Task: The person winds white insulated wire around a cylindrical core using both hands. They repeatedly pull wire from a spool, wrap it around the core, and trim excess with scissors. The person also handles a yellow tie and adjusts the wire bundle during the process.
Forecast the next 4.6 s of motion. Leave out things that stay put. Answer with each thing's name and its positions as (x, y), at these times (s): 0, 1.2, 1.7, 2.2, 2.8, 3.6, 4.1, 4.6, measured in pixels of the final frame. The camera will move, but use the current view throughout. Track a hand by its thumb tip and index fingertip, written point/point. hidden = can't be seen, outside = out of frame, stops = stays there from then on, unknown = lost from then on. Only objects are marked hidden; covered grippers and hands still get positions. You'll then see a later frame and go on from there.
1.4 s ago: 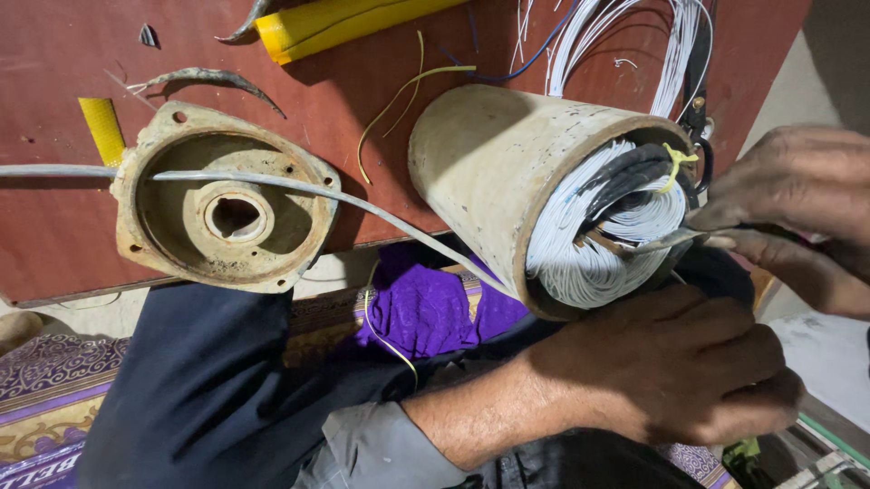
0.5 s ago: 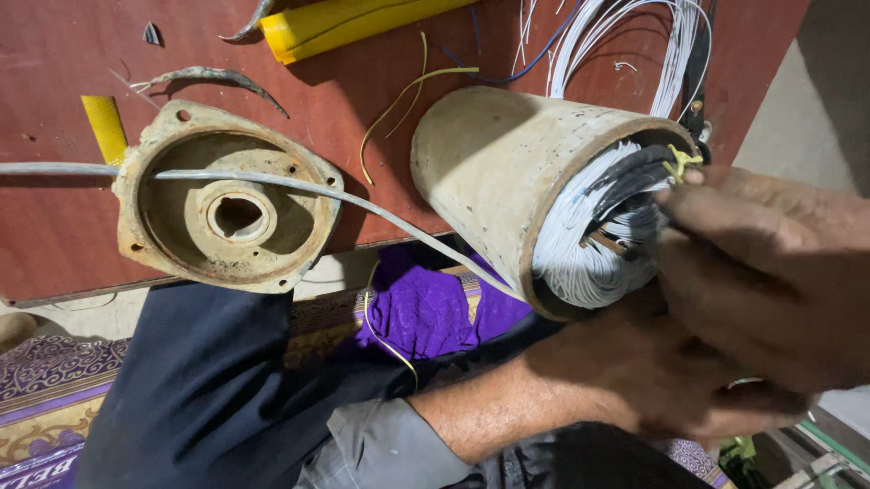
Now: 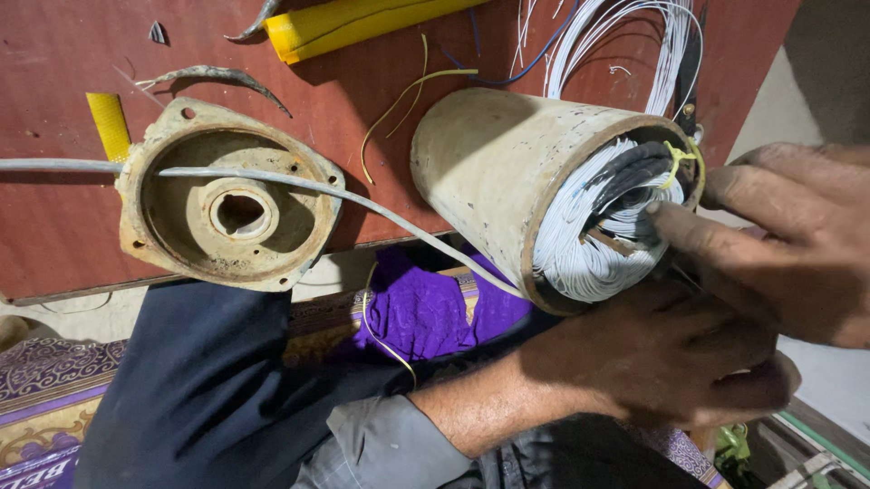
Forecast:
cylindrical motor stator with white windings: (555, 198) (551, 200) (550, 202) (551, 200) (549, 200) (541, 198) (529, 196) (530, 192)
thin flat grey strip: hidden (642, 247) (657, 256) (652, 246) (649, 250) (686, 249) (669, 135) (668, 117)
left hand: (744, 402)/(768, 369) (737, 400)/(762, 377) (738, 385)/(761, 370) (737, 393)/(778, 372) (726, 379)/(742, 359) (682, 362)/(712, 342) (668, 353)/(684, 332) (647, 342)/(674, 327)
right hand: (686, 266)/(654, 214) (669, 278)/(648, 248) (709, 285)/(695, 269) (695, 277)/(667, 248) (708, 276)/(683, 248) (734, 264)/(744, 232) (688, 98)/(704, 79) (640, 129)/(684, 70)

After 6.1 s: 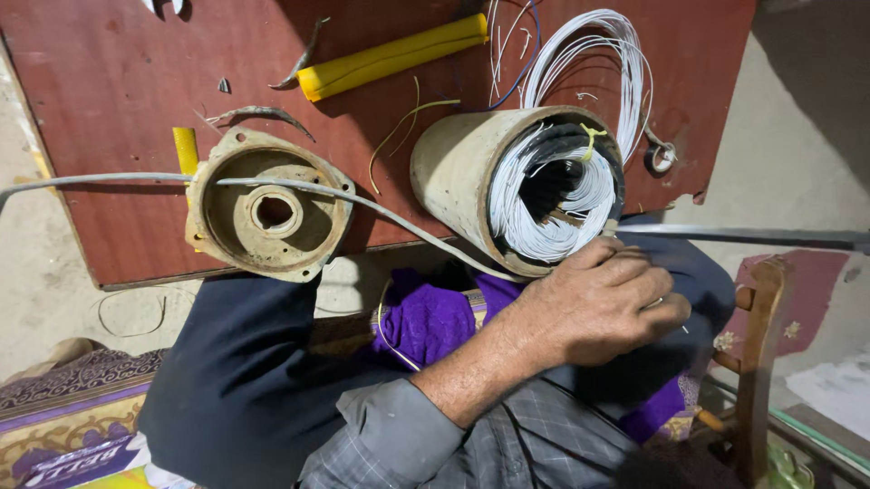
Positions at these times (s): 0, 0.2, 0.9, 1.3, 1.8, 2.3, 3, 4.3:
cylindrical motor stator with white windings: (519, 190) (519, 190) (518, 193) (521, 193) (520, 192) (519, 193) (522, 191) (547, 190)
large black scissors: (788, 238) (753, 225) (665, 209) (625, 207) (609, 208) (617, 211) (614, 217) (678, 245)
left hand: (651, 323)/(675, 309) (658, 329)/(677, 312) (660, 333)/(685, 315) (671, 336)/(688, 320) (676, 332)/(696, 318) (660, 337)/(678, 325) (665, 336)/(676, 323) (599, 279)/(624, 255)
right hand: (824, 175)/(821, 176) (823, 186)/(814, 197) (725, 228)/(766, 222) (713, 282)/(737, 262) (691, 254)/(725, 250) (702, 270)/(741, 263) (703, 265)/(719, 230) (690, 276)/(707, 235)

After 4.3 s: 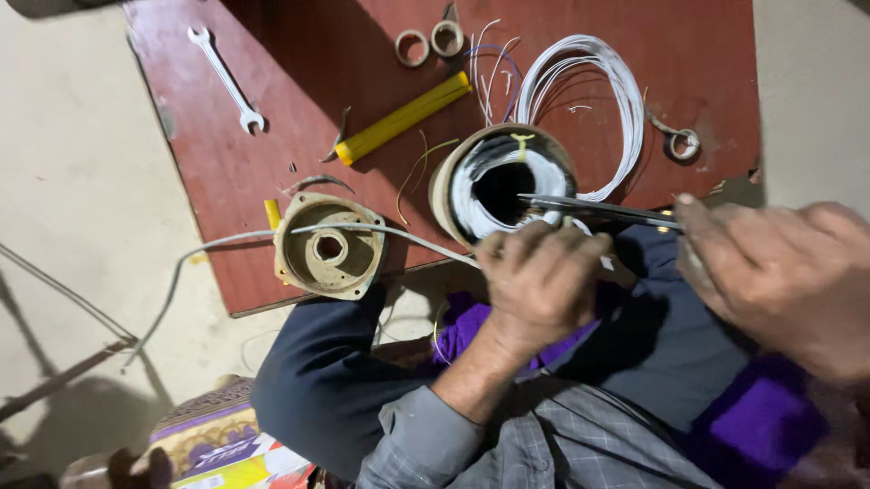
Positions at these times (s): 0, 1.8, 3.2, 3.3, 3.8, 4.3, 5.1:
cylindrical motor stator with white windings: (503, 190) (514, 207) stops
large black scissors: (639, 216) hidden (734, 174) stops
long yellow tie strip: (436, 340) (457, 378) (614, 334) (609, 336) (591, 274) (577, 282) (560, 323)
left hand: (588, 261)/(600, 235) (461, 366)/(444, 352) (539, 348)/(526, 310) (563, 341)/(556, 302) (542, 330)/(552, 335) (544, 326)/(541, 302) (534, 329)/(529, 314)

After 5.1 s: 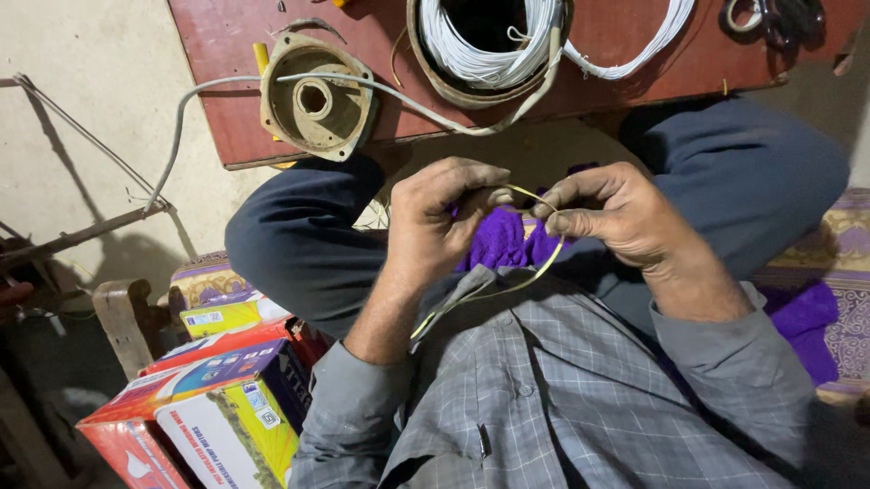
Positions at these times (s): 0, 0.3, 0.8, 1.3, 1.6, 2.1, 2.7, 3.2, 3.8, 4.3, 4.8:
long yellow tie strip: (544, 204) (532, 199) (526, 205) (528, 216) (526, 222) (526, 226) (499, 370) (468, 358) (459, 361) (586, 311) (595, 146)
left hand: (505, 196)/(501, 177) (511, 199)/(508, 187) (524, 217)/(527, 184) (535, 224)/(539, 205) (535, 232)/(540, 213) (533, 236)/(540, 216) (635, 445)/(660, 433) (598, 419)/(612, 424) (595, 416)/(616, 408) (548, 319)/(575, 268) (471, 48)/(476, 6)
right hand: (554, 221)/(543, 206) (555, 223)/(551, 212) (538, 221)/(548, 214) (526, 236)/(540, 224) (534, 246)/(545, 222) (534, 246)/(533, 226) (614, 326)/(618, 320) (590, 318)/(595, 310) (573, 303)/(580, 289) (593, 233)/(605, 212) (563, 40)/(574, 20)

